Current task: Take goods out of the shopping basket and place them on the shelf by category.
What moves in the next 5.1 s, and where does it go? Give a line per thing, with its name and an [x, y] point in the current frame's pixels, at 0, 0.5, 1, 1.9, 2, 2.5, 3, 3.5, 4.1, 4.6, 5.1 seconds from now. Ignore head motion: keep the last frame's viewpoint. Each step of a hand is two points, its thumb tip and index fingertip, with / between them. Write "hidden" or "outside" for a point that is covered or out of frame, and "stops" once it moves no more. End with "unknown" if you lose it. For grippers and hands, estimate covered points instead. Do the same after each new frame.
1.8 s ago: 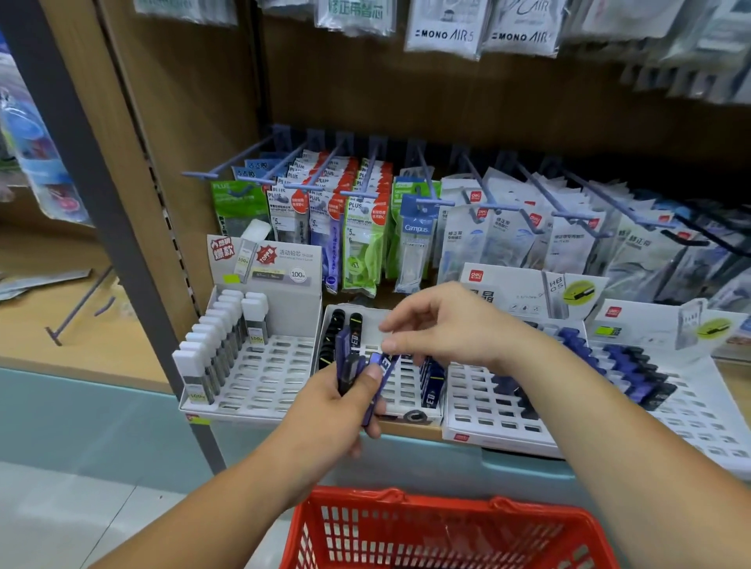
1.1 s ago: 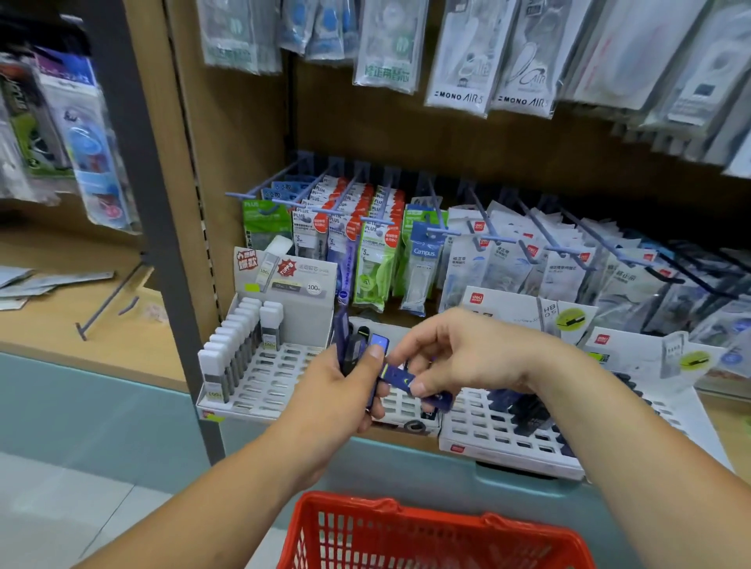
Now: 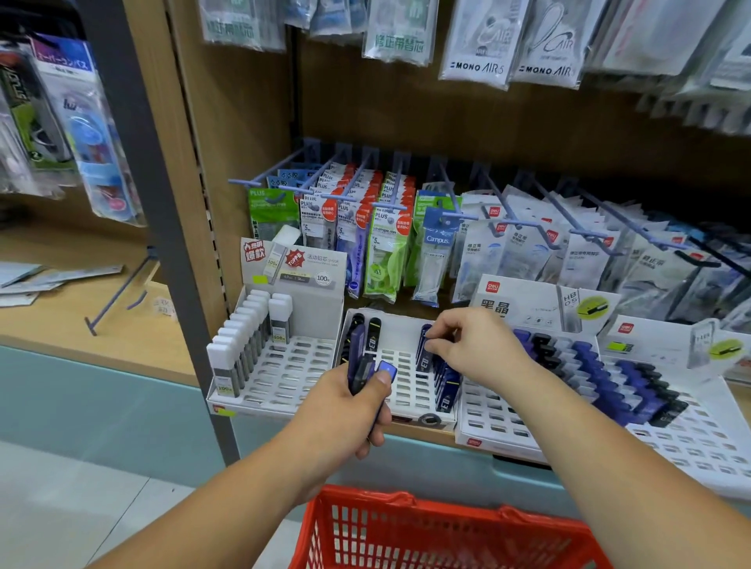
purple pencil lead case: [356, 352] [354, 340] [361, 344] [419, 323] [421, 325] [464, 356] [635, 391] [702, 364] [750, 382] outside outside
purple pencil lead case: [383, 381] [396, 387] [407, 365] [379, 377] [380, 376] [440, 408] [593, 396] hidden hidden [728, 412] [728, 417]
purple pencil lead case: hidden [379, 359] [390, 365] [366, 382] [365, 380] [420, 413] [521, 433] [635, 425] [728, 400] [705, 414] [694, 431]
short black pencil lead case: hidden [365, 364] [376, 367] [355, 384] [354, 383] [399, 401] [493, 397] [588, 384] [664, 357] [658, 361] [663, 382]
left hand: [387, 369]/[386, 393] [395, 362]/[408, 384] [409, 365]/[424, 384] [382, 388]/[387, 412] [382, 385]/[387, 410] [447, 398]/[458, 431] [538, 412]/[540, 437] [624, 378]/[634, 417] [688, 371]/[682, 398] [677, 393]/[663, 389] [662, 406]/[652, 406]
right hand: [424, 343]/[430, 342] [404, 353]/[403, 350] [392, 334]/[393, 327] [413, 310]/[422, 312] [412, 311]/[423, 314] [412, 361]/[417, 369] [606, 339]/[586, 363] [660, 335]/[671, 363] [720, 405]/[710, 399] [718, 382]/[685, 392] [725, 420]/[712, 411]

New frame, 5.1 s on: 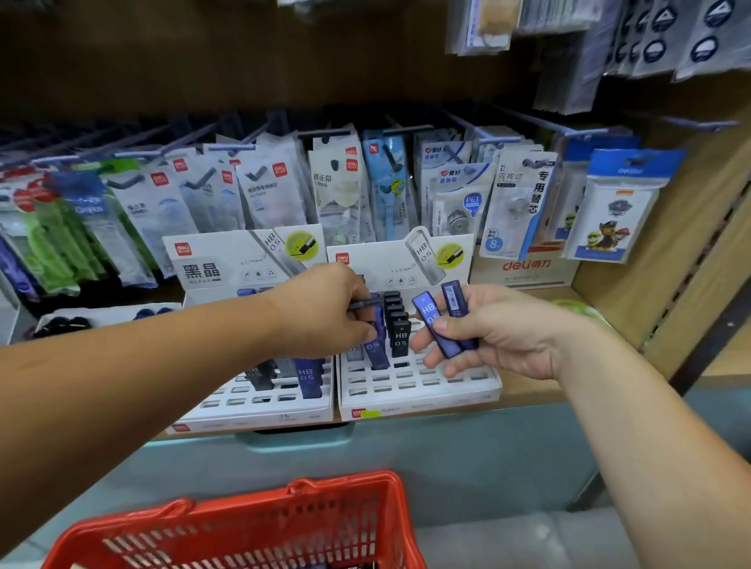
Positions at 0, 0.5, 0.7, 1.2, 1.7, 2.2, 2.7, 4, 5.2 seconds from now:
purple pencil lead case: [459, 312] [465, 304] [444, 309] [437, 319] [444, 318] [418, 351] [393, 357] [382, 373] [382, 373]
purple pencil lead case: [437, 324] [427, 317] [410, 320] [379, 352] [377, 361] [379, 365] [374, 356] [374, 356] hidden
short black pencil lead case: [364, 305] [379, 300] [376, 278] [372, 323] [380, 323] [386, 321] [325, 321] [409, 328] [387, 358]
left hand: [371, 331]/[352, 334] [394, 335]/[374, 330] [410, 307]/[397, 310] [367, 333]/[358, 343] [363, 344]/[346, 344] [389, 363]/[369, 352] [345, 298]/[368, 327] [360, 366]/[365, 364] outside
right hand: [432, 328]/[420, 322] [430, 330]/[428, 325] [415, 336]/[419, 330] [435, 332]/[428, 339] [445, 310]/[446, 317] [431, 354]/[418, 339] [399, 356]/[400, 342] [421, 329]/[423, 320] outside

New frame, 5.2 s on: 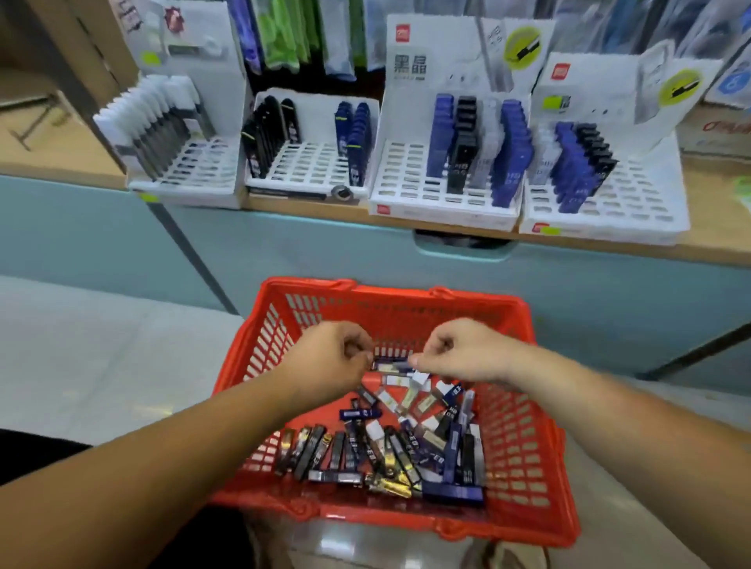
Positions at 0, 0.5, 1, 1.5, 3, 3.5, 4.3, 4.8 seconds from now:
black HB lead case: hidden hidden hidden hidden [400, 447] [408, 436] [373, 279] [395, 125]
black pencil lead tube: hidden hidden hidden hidden hidden hidden [441, 329] [480, 234]
bunch of black lead tubes: hidden hidden hidden hidden [367, 428] [350, 416] [314, 287] [288, 66]
left hand: [365, 354]/[371, 357] [338, 442]/[304, 427] [344, 461]/[312, 421] [358, 469]/[340, 438] [384, 438]/[377, 415] [365, 418]/[365, 404] [349, 323]/[354, 304] [374, 103]/[351, 85]
right hand: [406, 363]/[430, 368] [397, 423]/[469, 401] [409, 434]/[468, 426] [392, 432]/[459, 430] [386, 430]/[387, 424] [398, 418]/[392, 417] [358, 251]/[372, 277] [417, 114]/[428, 150]

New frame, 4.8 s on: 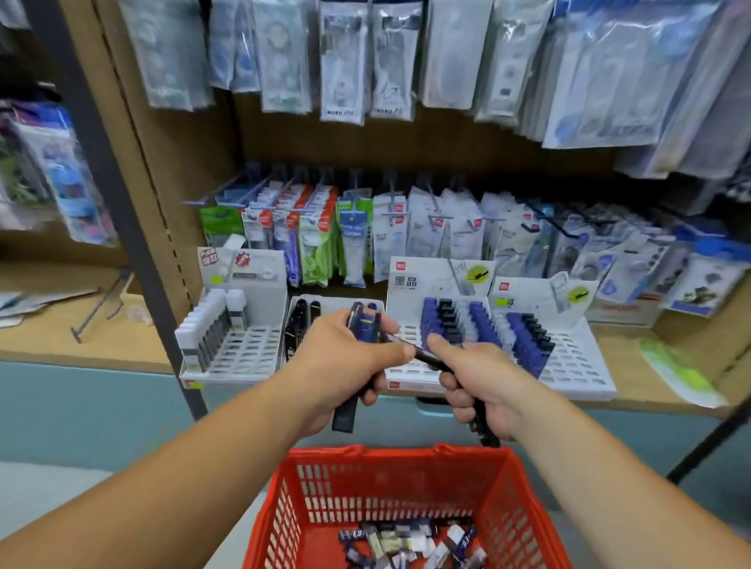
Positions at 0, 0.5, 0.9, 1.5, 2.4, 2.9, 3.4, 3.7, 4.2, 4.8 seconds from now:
black HB lead case: [420, 354] [420, 357] [429, 338] [450, 354] stops
black HB lead case: hidden hidden hidden hidden [491, 366] [461, 382] [425, 347] [423, 366] [406, 311] [413, 306]
black HB lead case: [347, 405] [372, 395] hidden hidden hidden [391, 399] [359, 397] [358, 401] hidden hidden
navy pencil lead tube: [368, 325] [371, 337] [387, 332] [405, 333] [434, 333] [409, 344] [371, 336] [391, 345] [383, 292] hidden
black pencil lead tube: [482, 420] [478, 419] [491, 400] [518, 394] [512, 397] [487, 411] [486, 381] [481, 376] [458, 366] [472, 360]
bunch of black lead tubes: [356, 326] [364, 328] [378, 329] [430, 346] [425, 327] [402, 336] [365, 332] [383, 338] [381, 284] [406, 288]
left hand: [412, 350]/[393, 334] [405, 324]/[396, 342] [414, 324]/[411, 326] [446, 345]/[451, 334] [462, 333]/[457, 329] [443, 339]/[446, 341] [406, 326]/[393, 350] [424, 351]/[409, 357] [405, 296]/[409, 286] [409, 295]/[416, 288]
right hand: [427, 336]/[437, 359] [429, 347]/[433, 378] [457, 361]/[460, 370] [508, 328]/[488, 368] [492, 327]/[466, 365] [445, 345]/[426, 386] [451, 353]/[437, 366] [444, 342]/[451, 366] [440, 327]/[424, 333] [459, 321]/[450, 331]

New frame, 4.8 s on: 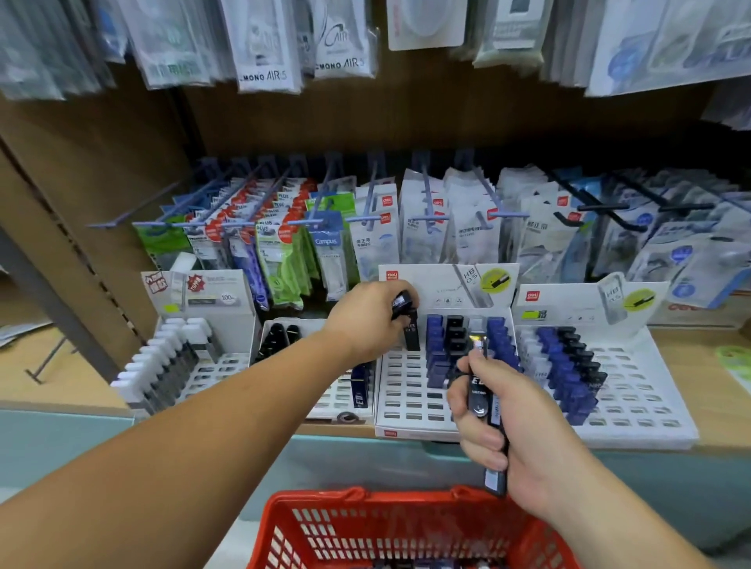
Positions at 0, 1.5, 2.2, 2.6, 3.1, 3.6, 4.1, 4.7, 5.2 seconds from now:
black HB lead case: hidden [422, 379] [418, 416] [400, 335] [410, 334] stops
black HB lead case: hidden [297, 463] [295, 450] [315, 442] [317, 447] [330, 437] [344, 404] hidden hidden
navy pencil lead tube: hidden hidden [314, 368] [307, 412] [321, 421] [325, 407] [330, 382] [334, 379] [366, 355]
black pencil lead tube: [487, 417] [491, 372] [441, 377] [427, 300] [431, 304] [436, 305] [396, 315] [388, 388] [419, 377]
bunch of black lead tubes: [401, 305] [338, 370] [319, 351] [327, 380] [348, 378] [347, 368] [315, 330] [289, 320] [310, 335]
left hand: [405, 313]/[414, 304] [377, 390]/[383, 387] [361, 357]/[356, 365] [350, 360]/[355, 370] [365, 369]/[367, 371] [358, 352]/[365, 347] [339, 328]/[340, 320] [322, 316]/[324, 319] [329, 318]/[333, 337]
right hand: [467, 359]/[455, 372] [461, 370]/[464, 370] [410, 387]/[402, 345] [411, 317]/[399, 305] [412, 328]/[412, 318] [418, 332]/[421, 322] [373, 313]/[382, 338] [351, 399]/[354, 414] [387, 377]/[385, 391]

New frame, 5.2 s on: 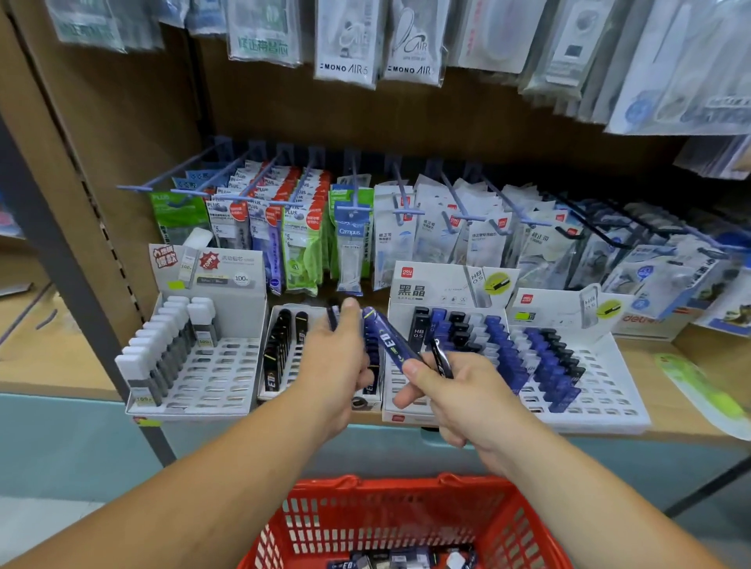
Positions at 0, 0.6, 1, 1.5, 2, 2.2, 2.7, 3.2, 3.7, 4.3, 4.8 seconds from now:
black HB lead case: hidden [409, 338] [412, 347] [416, 353] [425, 330] [416, 324] [422, 338] stops
navy pencil lead tube: [392, 340] [367, 346] [380, 352] [382, 327] [391, 304] [397, 292] [424, 315] [413, 322] [347, 350] [326, 365] [318, 368]
black pencil lead tube: [442, 361] [464, 354] [462, 362] [476, 358] [495, 348] [510, 346] [504, 356] [483, 356] [394, 350] [364, 374] [357, 384]
bunch of black lead tubes: [334, 319] [328, 322] [350, 320] [362, 320] [373, 298] [386, 287] [413, 317] [397, 284] [297, 322] [280, 337] [275, 346]
left hand: [354, 304]/[357, 322] [361, 306]/[352, 325] [389, 310]/[384, 330] [404, 332]/[401, 335] [409, 309]/[408, 308] [411, 302]/[411, 302] [424, 326]/[429, 310] [431, 294]/[421, 305] [359, 332]/[338, 347] [327, 357]/[315, 362] [320, 362]/[306, 367]
right hand: [411, 361]/[409, 373] [436, 358]/[430, 370] [432, 367]/[428, 382] [446, 363]/[441, 374] [463, 342]/[459, 357] [508, 306]/[483, 348] [498, 344]/[486, 351] [476, 346]/[478, 347] [363, 355]/[370, 362] [335, 380]/[338, 382] [327, 375]/[326, 385]

